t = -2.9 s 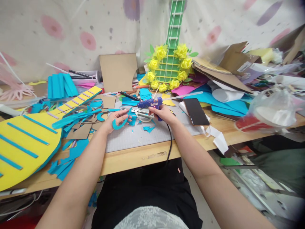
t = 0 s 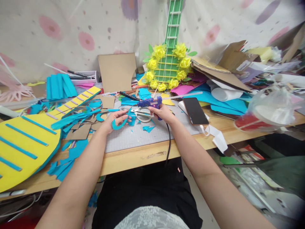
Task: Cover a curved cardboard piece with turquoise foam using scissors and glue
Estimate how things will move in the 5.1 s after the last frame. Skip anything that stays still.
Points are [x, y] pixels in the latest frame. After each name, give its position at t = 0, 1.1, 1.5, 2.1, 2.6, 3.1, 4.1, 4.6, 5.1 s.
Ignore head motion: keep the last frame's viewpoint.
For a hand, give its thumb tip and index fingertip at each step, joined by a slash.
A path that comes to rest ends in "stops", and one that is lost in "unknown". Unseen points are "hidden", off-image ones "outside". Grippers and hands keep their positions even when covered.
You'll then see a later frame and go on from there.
curved turquoise foam-covered piece: [118, 127] [118, 126] [117, 128] [115, 128] [117, 128] [126, 126] [122, 119] stops
blue hot glue gun: [152, 104] [170, 100] stops
left hand: [128, 116]/[130, 111] [129, 115]/[128, 114] [129, 118]/[131, 117] [127, 119]/[129, 117] [128, 119]/[130, 117] [130, 116]/[129, 111] [109, 111]/[109, 108] [111, 110]/[113, 107] [111, 108]/[115, 102]
right hand: [148, 107]/[152, 113] [165, 110]/[172, 110] [131, 115]/[128, 103] [135, 104]/[136, 102] [129, 105]/[128, 104] [132, 105]/[133, 105] [133, 110]/[137, 113] stops

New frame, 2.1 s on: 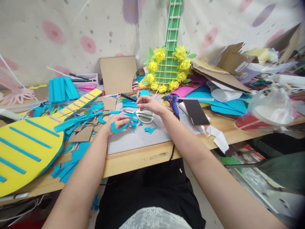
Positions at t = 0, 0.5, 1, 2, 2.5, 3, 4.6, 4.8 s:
curved turquoise foam-covered piece: [118, 130] [119, 129] [128, 127] [124, 121] [124, 122] [125, 121] [142, 98] [143, 97]
left hand: [129, 120]/[131, 119] [130, 120]/[132, 119] [132, 118]/[131, 113] [111, 113]/[111, 110] [113, 112]/[115, 108] [113, 110]/[116, 104] unknown
right hand: [137, 106]/[138, 104] [131, 107]/[130, 105] [135, 106]/[135, 106] [135, 112]/[139, 115] [135, 112]/[138, 114] [135, 111]/[138, 114] [142, 106]/[142, 106] [144, 105]/[144, 105]

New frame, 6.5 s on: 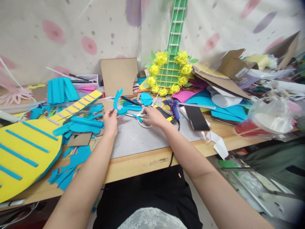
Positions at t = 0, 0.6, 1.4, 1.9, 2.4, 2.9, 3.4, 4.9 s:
curved turquoise foam-covered piece: [117, 104] [107, 105] [137, 108] [149, 103] [149, 102] [147, 103] [139, 104] [124, 101]
white-handled scissors: [139, 118] [145, 114] [154, 115] stops
turquoise foam offcut strip: [133, 107] [133, 107] [131, 109] [129, 110] [112, 114] [106, 114] [105, 111] [102, 111]
left hand: [118, 109]/[117, 110] [108, 111]/[107, 110] [136, 108]/[136, 105] [134, 119]/[126, 110] [149, 122]/[140, 113] [126, 121]/[123, 112] [116, 122]/[115, 116] [117, 111]/[118, 103]
right hand: [143, 119]/[142, 114] [150, 115]/[146, 111] [138, 104]/[138, 106] [149, 104]/[147, 105] [150, 105]/[147, 104] [148, 106]/[147, 106] [137, 109]/[138, 107] [121, 109]/[127, 113]

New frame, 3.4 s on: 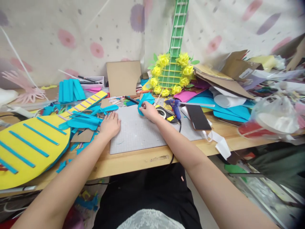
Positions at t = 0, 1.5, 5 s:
curved turquoise foam-covered piece: [142, 104] [127, 101] [127, 105]
left hand: [119, 120]/[118, 114] [120, 109]/[121, 102] unknown
right hand: [140, 108]/[140, 106] [124, 107]/[129, 111] [132, 81]/[130, 78]

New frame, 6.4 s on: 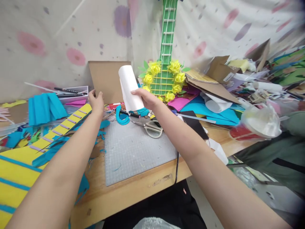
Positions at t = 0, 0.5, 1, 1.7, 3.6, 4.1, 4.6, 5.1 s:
large brown cardboard sheet: hidden [113, 86] [113, 86] [113, 86] [72, 49] [93, 66] [102, 77] [111, 88]
white tissue roll: [130, 88] [140, 110] [143, 124] [139, 126] [115, 98] [122, 88] hidden hidden
white tissue sheet: hidden [122, 124] [116, 129] [108, 133] [133, 137] stops

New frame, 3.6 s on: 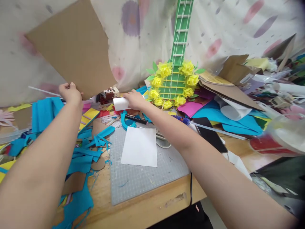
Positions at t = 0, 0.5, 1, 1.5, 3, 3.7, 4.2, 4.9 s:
large brown cardboard sheet: [76, 51] [99, 69] [107, 80] [117, 92] stops
white tissue roll: [122, 103] [128, 92] hidden hidden hidden hidden hidden hidden
white tissue sheet: [140, 146] [140, 146] [140, 146] [140, 146] [117, 139] [123, 136] [119, 135] [115, 135]
left hand: [72, 85]/[73, 84] [85, 92]/[83, 91] unknown
right hand: [130, 104]/[124, 98] [132, 93]/[130, 87] [145, 104]/[142, 97] [145, 132]/[141, 127] [142, 142]/[145, 143] [135, 145]/[140, 135] [136, 150]/[137, 143] [152, 151]/[145, 138]

